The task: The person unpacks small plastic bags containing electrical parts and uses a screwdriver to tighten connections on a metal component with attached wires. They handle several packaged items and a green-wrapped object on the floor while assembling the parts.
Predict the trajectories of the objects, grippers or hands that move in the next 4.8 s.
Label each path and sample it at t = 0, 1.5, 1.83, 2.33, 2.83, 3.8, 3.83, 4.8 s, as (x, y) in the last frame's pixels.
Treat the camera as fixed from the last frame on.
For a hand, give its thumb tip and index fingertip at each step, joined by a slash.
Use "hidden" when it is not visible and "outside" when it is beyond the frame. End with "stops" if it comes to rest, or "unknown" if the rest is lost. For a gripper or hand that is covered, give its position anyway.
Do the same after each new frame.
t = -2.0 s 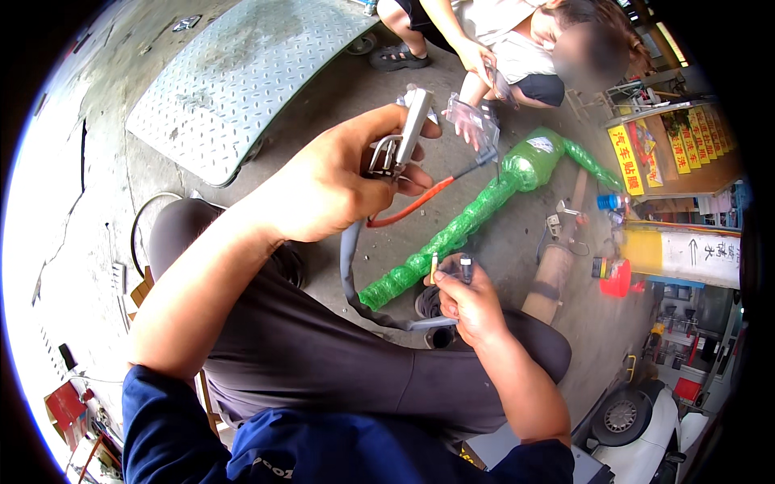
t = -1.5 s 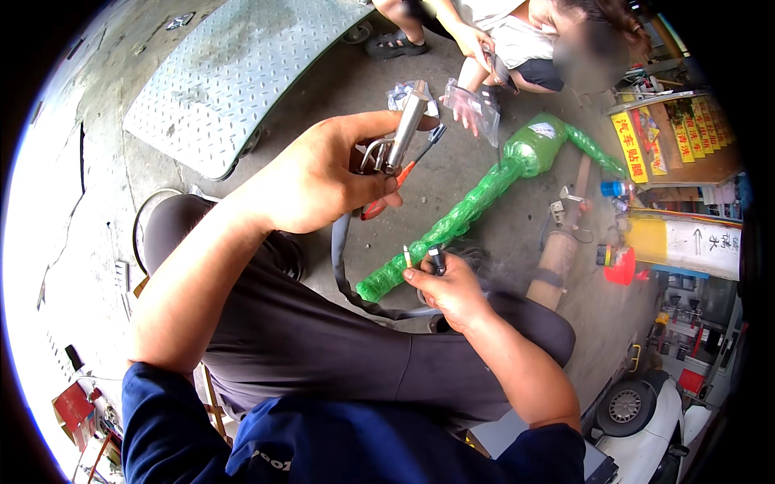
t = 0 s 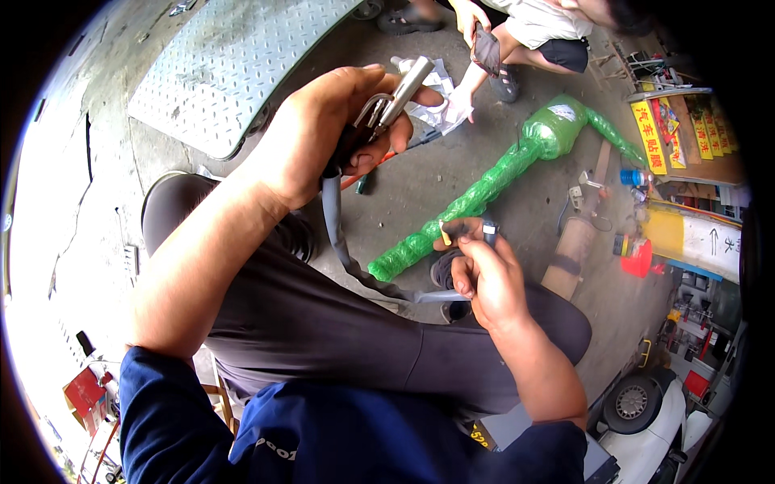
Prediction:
metal injector assembly with orange cable and grey hose: (397, 103) (428, 114) (429, 113) (389, 85) (336, 49) (328, 42) (329, 43) (346, 56)
lit cigarette: (444, 234) (455, 225) (455, 226) (445, 234) (544, 404) (547, 401) (547, 399) hidden
left hand: (376, 59)/(433, 104) (447, 150)/(457, 112) (444, 147)/(456, 115) (387, 97)/(411, 105) (340, 57)/(362, 73) (333, 56)/(354, 68) (332, 56)/(353, 68) (328, 75)/(339, 84)
right hand: (466, 239)/(451, 230) (479, 233)/(459, 221) (477, 233)/(459, 221) (482, 259)/(450, 233) (531, 452)/(534, 455) (548, 456)/(523, 465) (542, 456)/(522, 462) (399, 194)/(402, 198)

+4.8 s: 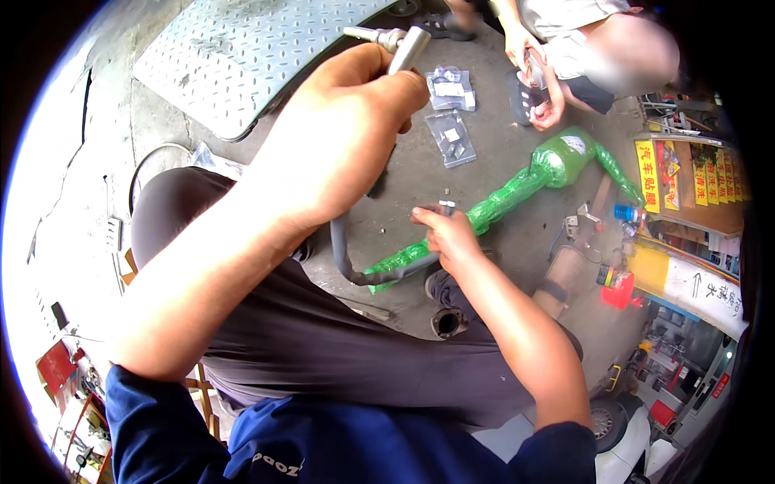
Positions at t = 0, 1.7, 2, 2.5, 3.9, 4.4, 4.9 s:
metal injector assembly with orange cable and grey hose: (403, 58) (411, 89) (452, 114) (499, 172) (506, 244) (507, 250) (511, 251)
left hand: (413, 86)/(414, 96) (411, 98)/(413, 130) (437, 115)/(436, 145) (459, 154)/(464, 176) (435, 232)/(453, 220) (437, 237)/(456, 223) (438, 238)/(457, 225)
right hand: (418, 209)/(419, 213) (466, 300)/(476, 289) (493, 339)/(494, 325) (493, 425)/(501, 422) (503, 448)/(514, 447) (510, 445)/(515, 445) (524, 442)/(526, 440)

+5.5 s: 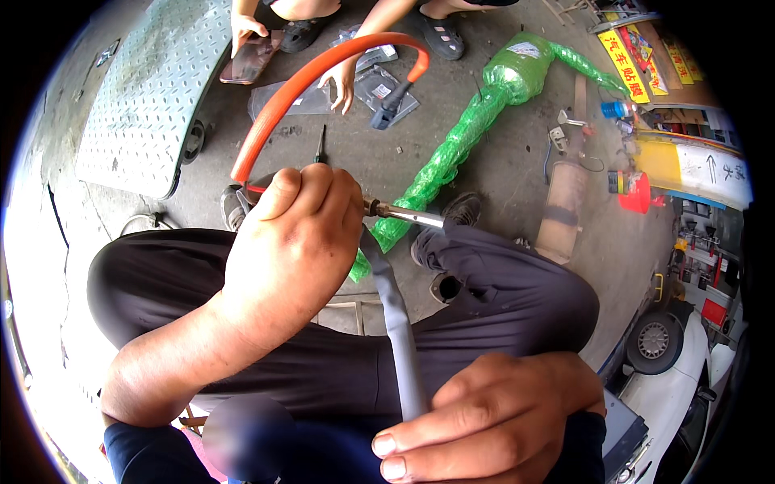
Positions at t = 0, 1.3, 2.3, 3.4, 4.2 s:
metal injector assembly with orange cable and grey hose: (371, 209) (369, 223) (367, 225) (360, 238) (335, 183)
left hand: (324, 221)/(338, 188) (320, 232)/(334, 195) (325, 231)/(321, 224) (323, 249)/(334, 239) (344, 209)/(333, 193)
right hand: (408, 481)/outside (406, 221)/(431, 253) (433, 204)/(419, 249) (439, 225)/(428, 208) (426, 226)/(432, 226)

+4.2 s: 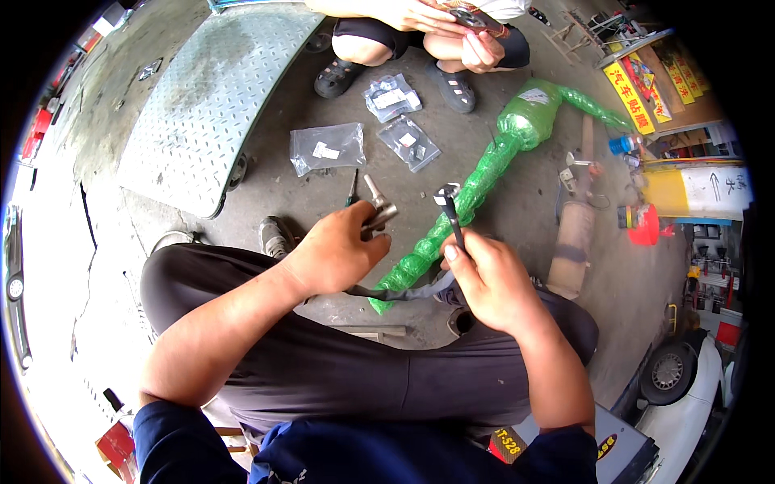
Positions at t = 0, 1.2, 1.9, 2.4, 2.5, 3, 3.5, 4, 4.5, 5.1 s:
metal injector assembly with orange cable and grey hose: (378, 219) (367, 195) (413, 239) (413, 259) (417, 256) (434, 252) (436, 265) stops
left hand: (384, 240)/(373, 227) (394, 225)/(382, 207) (403, 252)/(412, 242) (412, 282)/(412, 254) (413, 277)/(412, 251) (379, 244)/(386, 244) (385, 272)/(389, 265) (389, 271)/(394, 264) (394, 268)/(394, 265) (384, 266)/(384, 264)
right hand: (449, 254)/(453, 256) (423, 265)/(440, 269) (443, 234)/(436, 244) (430, 246)/(430, 251) (432, 244)/(430, 249) (466, 245)/(453, 238) (468, 256)/(459, 248) (462, 265)/(461, 247) (465, 261)/(461, 245) (470, 253)/(462, 240)

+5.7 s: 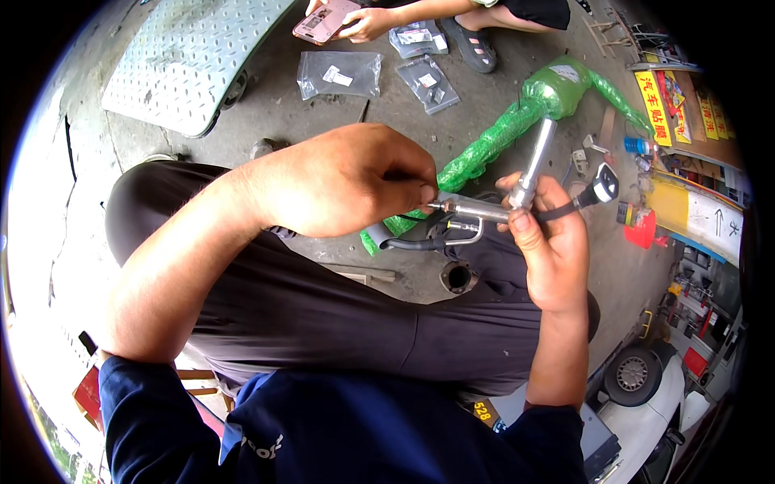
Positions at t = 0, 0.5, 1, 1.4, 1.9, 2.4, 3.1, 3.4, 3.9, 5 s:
metal injector assembly with orange cable and grey hose: (477, 211) (473, 213) (468, 218) (474, 223) (467, 220) (477, 219) (488, 218) (498, 230) (497, 232) (490, 235)
left hand: (425, 202)/(417, 205) (424, 214)/(423, 211) (422, 222)/(422, 217) (424, 235)/(421, 231) (416, 228)/(424, 222) (431, 229)/(424, 231) (440, 239)/(443, 250) (437, 251)/(456, 262) (444, 258)/(456, 270) (454, 284)/(467, 280)
right hand: (513, 208)/(505, 185) (506, 211)/(499, 188) (501, 211)/(493, 188) (498, 223)/(503, 185) (494, 211)/(491, 180) (501, 214)/(510, 171) (520, 196)/(512, 159) (536, 202)/(519, 164) (538, 195)/(516, 161) (533, 206)/(513, 165)

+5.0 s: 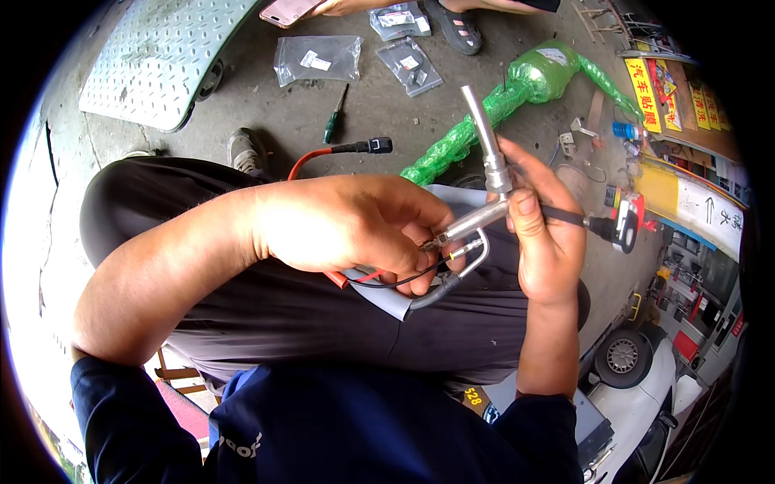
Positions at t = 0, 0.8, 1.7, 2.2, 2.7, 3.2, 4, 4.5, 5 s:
metal injector assembly with orange cable and grey hose: (472, 223) (474, 220) (461, 220) (439, 179) (440, 184) (439, 193) (428, 182) (413, 172) (403, 153)
left hand: (433, 277)/(448, 271) (447, 254)/(433, 266) (447, 267)/(444, 257) (438, 211)/(426, 211) (424, 222)/(418, 196) (417, 227)/(415, 196) (414, 223)/(406, 199) (408, 211)/(401, 188) (414, 200)/(393, 183)
right hand: (519, 191)/(497, 147) (519, 189)/(497, 143) (497, 194)/(476, 148) (515, 178)/(491, 198) (526, 179)/(490, 186) (504, 196)/(482, 160) (488, 185)/(473, 149) (467, 182)/(458, 161) (451, 177)/(451, 170)

